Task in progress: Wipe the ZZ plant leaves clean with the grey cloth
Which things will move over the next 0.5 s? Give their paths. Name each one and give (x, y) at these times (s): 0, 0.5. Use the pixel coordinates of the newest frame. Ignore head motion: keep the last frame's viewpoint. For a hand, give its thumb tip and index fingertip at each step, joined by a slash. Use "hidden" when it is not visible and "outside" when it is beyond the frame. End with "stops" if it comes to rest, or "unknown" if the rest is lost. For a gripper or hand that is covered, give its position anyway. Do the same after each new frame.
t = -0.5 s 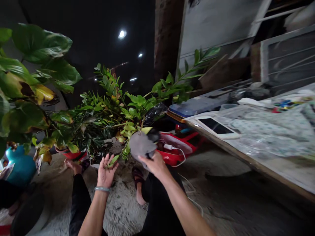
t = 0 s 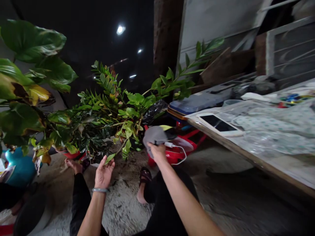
grey cloth with yellow underside: (156, 138) (162, 143)
right hand: (146, 142)/(147, 141) (153, 146)/(156, 146)

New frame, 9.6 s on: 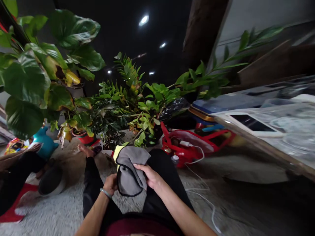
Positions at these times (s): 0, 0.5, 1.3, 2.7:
left hand: (119, 176)/(119, 177) (118, 183)/(118, 183) (123, 187)/(124, 185) (137, 197)/(138, 196)

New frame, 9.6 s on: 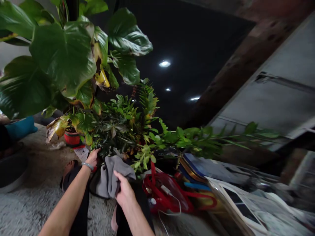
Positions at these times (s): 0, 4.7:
grey cloth with yellow underside: (111, 176) (103, 165)
right hand: (115, 168)/(115, 168) (101, 168)/(103, 162)

